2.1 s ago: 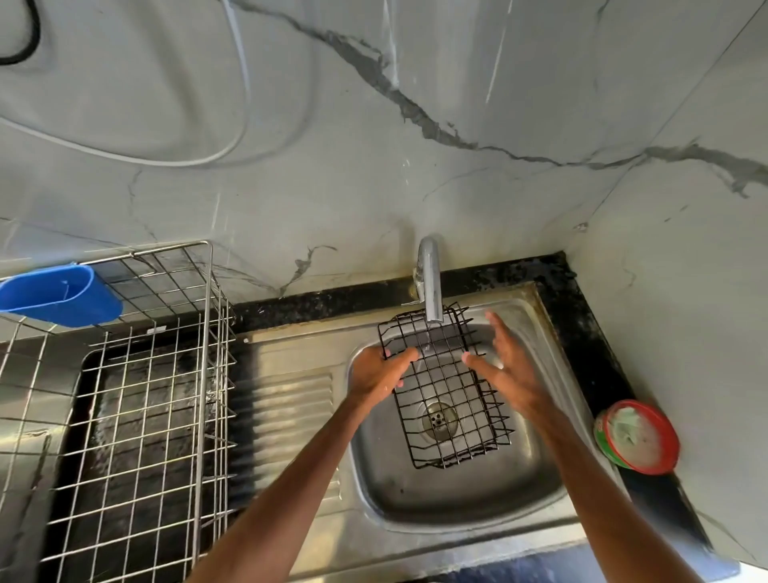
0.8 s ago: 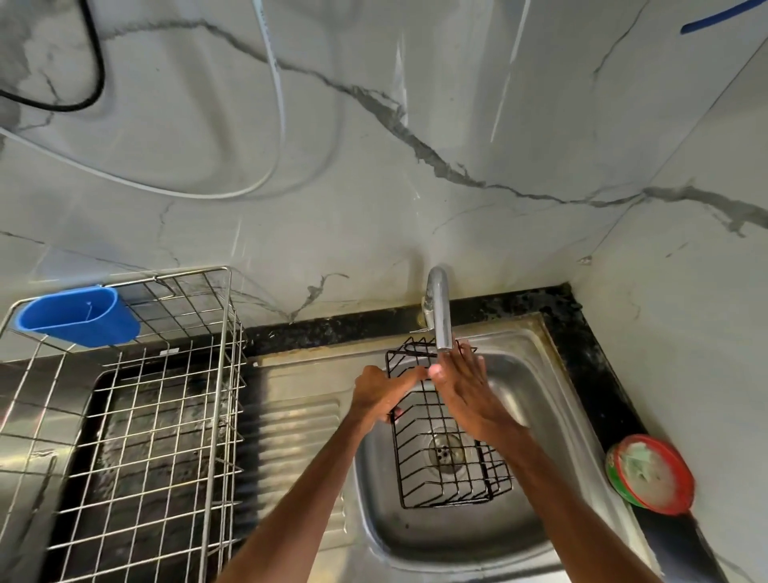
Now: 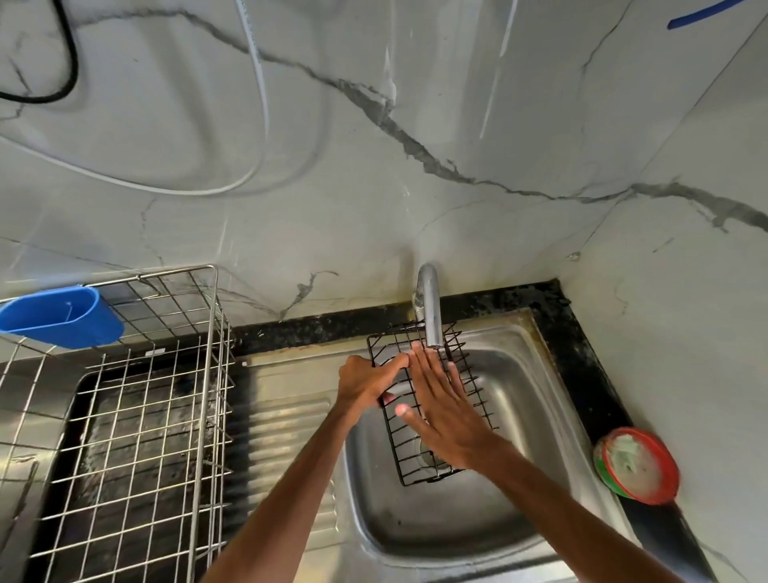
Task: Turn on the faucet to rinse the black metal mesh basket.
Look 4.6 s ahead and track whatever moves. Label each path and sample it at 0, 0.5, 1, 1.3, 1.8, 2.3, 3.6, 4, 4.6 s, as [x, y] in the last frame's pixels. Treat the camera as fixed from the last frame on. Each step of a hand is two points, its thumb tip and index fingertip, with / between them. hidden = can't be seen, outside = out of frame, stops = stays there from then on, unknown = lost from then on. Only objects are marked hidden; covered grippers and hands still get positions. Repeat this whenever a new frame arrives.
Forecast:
black wire mesh basket: [430, 404] [422, 409] [415, 395] [405, 374] [404, 360] [392, 363] [391, 349] [383, 354] [370, 363]
left hand: [407, 356]/[391, 380] [405, 378]/[396, 390] [389, 392]/[375, 396] [383, 384]/[381, 392] [389, 378]/[388, 387] [383, 383]/[381, 388] [383, 373]/[381, 382] [370, 379]/[370, 382] [360, 395]/[359, 395]
right hand: [399, 405]/[411, 354] [429, 396]/[443, 349] [413, 402]/[421, 353] [419, 398]/[429, 349] [447, 369]/[470, 333] [432, 358]/[454, 326] [376, 396]/[401, 348] [405, 403]/[438, 357] [419, 364]/[448, 329]

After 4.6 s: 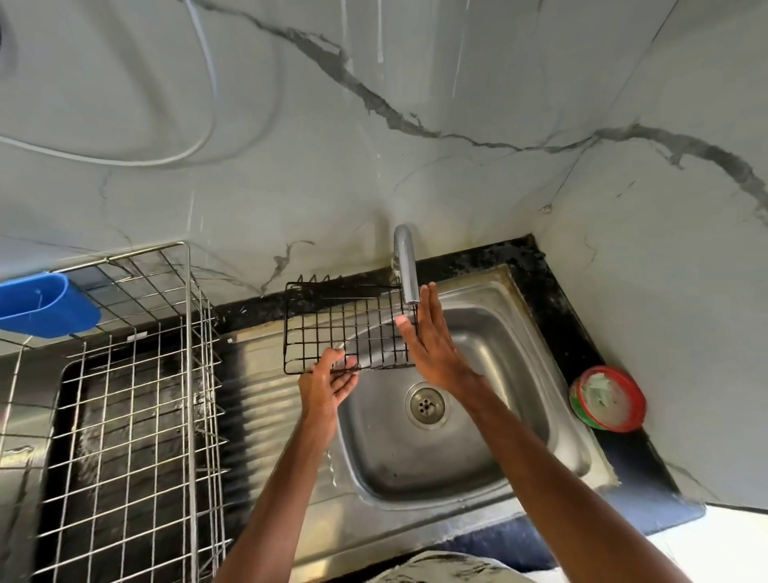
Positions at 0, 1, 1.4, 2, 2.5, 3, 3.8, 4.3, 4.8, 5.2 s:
black wire mesh basket: [353, 326] [379, 376] [390, 375] [426, 362] [434, 369] [442, 365] [438, 386] [434, 389] [428, 381] [429, 398]
left hand: [345, 357]/[345, 358] [361, 423]/[337, 373] [377, 427]/[356, 363] [399, 387]/[393, 390] [369, 366]/[375, 349] [386, 337]/[373, 342] [384, 325]/[392, 348] [392, 319]/[401, 340] [380, 305]/[392, 324] [398, 319]/[404, 332]
right hand: [399, 322]/[426, 287] [417, 389]/[416, 393] [441, 388]/[438, 381] [444, 373]/[504, 327] [497, 324]/[482, 340] [502, 370]/[487, 367] [403, 327]/[397, 325] [404, 320]/[398, 321] [414, 306]/[415, 297] [388, 331]/[398, 321]

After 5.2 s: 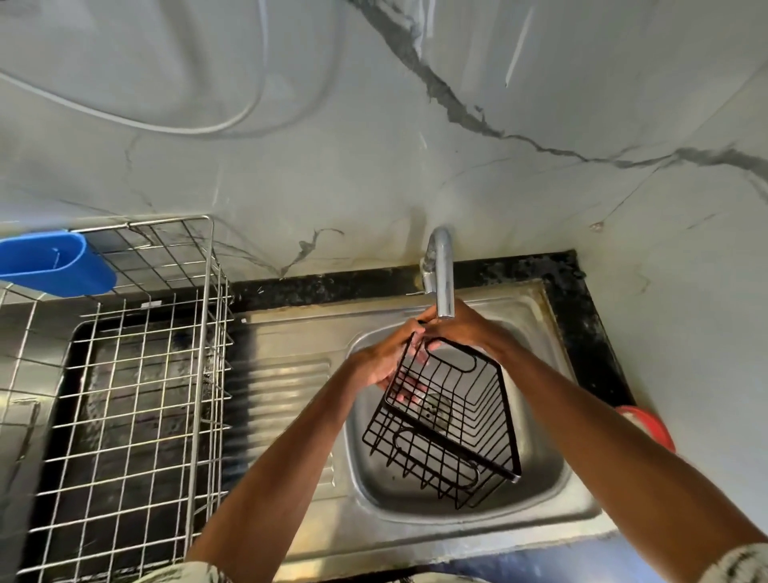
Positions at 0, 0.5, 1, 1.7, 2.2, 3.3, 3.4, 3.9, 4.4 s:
black wire mesh basket: [444, 415] [431, 402] [424, 404] [436, 398] [427, 396] [427, 393] [430, 400] [426, 392] [414, 393]
left hand: [422, 327]/[426, 340] [409, 318]/[412, 358] [404, 310]/[416, 335] [427, 298]/[436, 316] [407, 296]/[407, 309] [396, 316]/[374, 324] [402, 313]/[377, 326] [397, 327]/[377, 337] [410, 327]/[390, 355]
right hand: [411, 338]/[421, 327] [466, 358]/[459, 355] [401, 325]/[403, 320] [413, 330]/[420, 309] [439, 347]/[437, 344] [439, 326]/[432, 339] [439, 325]/[432, 338] [434, 321]/[433, 324] [432, 340]/[433, 338]

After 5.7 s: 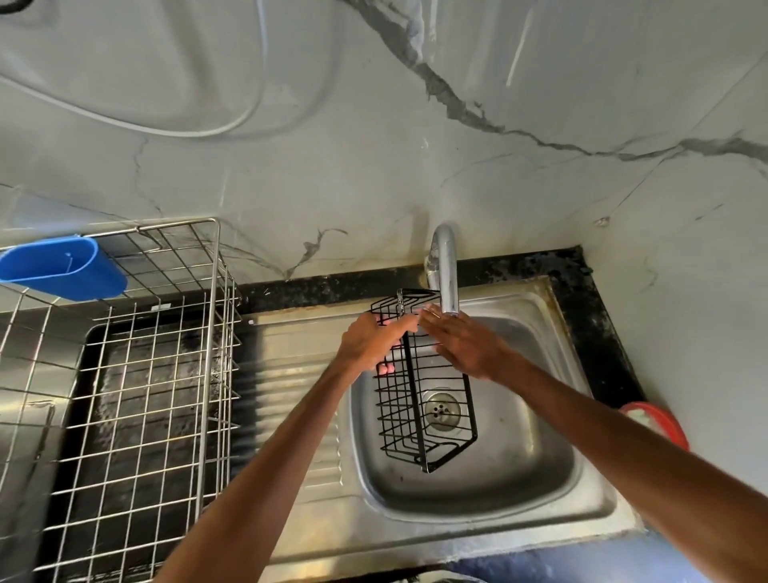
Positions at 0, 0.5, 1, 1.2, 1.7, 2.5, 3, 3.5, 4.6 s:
black wire mesh basket: [422, 379] [418, 385] [402, 353] [404, 351] [402, 359] [398, 354] [415, 363] [424, 364] [404, 314]
left hand: [421, 317]/[407, 336] [424, 322]/[397, 344] [409, 295]/[372, 299] [413, 293]/[382, 318] [421, 298]/[384, 320] [402, 292]/[372, 314] [409, 299]/[384, 327] [419, 299]/[390, 326] [405, 295]/[367, 285]
right hand: [432, 346]/[422, 318] [438, 372]/[429, 332] [435, 406]/[428, 379] [438, 370]/[418, 348] [437, 391]/[427, 349] [440, 413]/[426, 377] [427, 362]/[418, 324] [437, 341]/[425, 306] [425, 383]/[416, 353]

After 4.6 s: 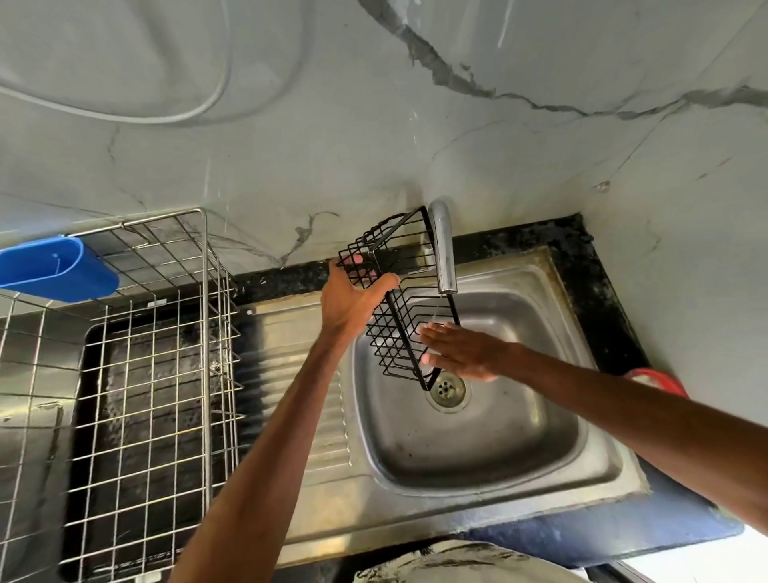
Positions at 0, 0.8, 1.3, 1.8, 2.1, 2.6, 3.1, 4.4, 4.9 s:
black wire mesh basket: [402, 295] [392, 295] [401, 285] [399, 282] [388, 289] [395, 316] [390, 340] [395, 328] [378, 320]
left hand: [401, 276]/[362, 267] [387, 285]/[354, 276] [395, 294]/[359, 264] [396, 305]/[359, 273] [391, 314]/[349, 282] [361, 313]/[338, 296] [393, 319]/[361, 334] [389, 358]/[345, 328] [340, 329]/[343, 335]
right hand: [427, 363]/[417, 333] [440, 353]/[436, 327] [421, 351]/[412, 337] [427, 356]/[416, 337] [448, 330]/[458, 315] [445, 323]/[434, 329] [425, 315]/[425, 319] [431, 349]/[433, 351] [447, 307]/[449, 309]

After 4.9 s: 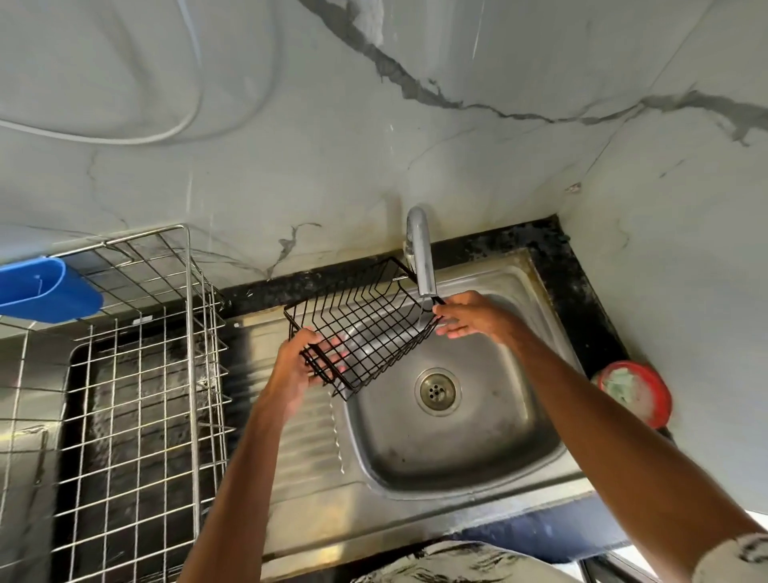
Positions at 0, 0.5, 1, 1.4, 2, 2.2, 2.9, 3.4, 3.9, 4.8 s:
black wire mesh basket: [364, 327] [387, 368] [429, 348] [434, 358] [444, 351] [434, 348] [427, 341] [423, 329] [421, 328] [417, 327]
left hand: [326, 337]/[329, 342] [349, 332]/[348, 334] [383, 303]/[373, 313] [411, 354]/[411, 351] [414, 345]/[410, 333] [402, 340]/[402, 327] [395, 338]/[390, 324] [390, 330]/[382, 310] stops
right hand: [431, 311]/[433, 313] [420, 343]/[413, 335] [480, 357]/[465, 362] [479, 358]/[486, 346] [406, 347]/[417, 300] [404, 339]/[409, 303] [409, 334]/[416, 300] [416, 327]/[423, 295] [427, 295]/[412, 291] [416, 332]/[408, 367]

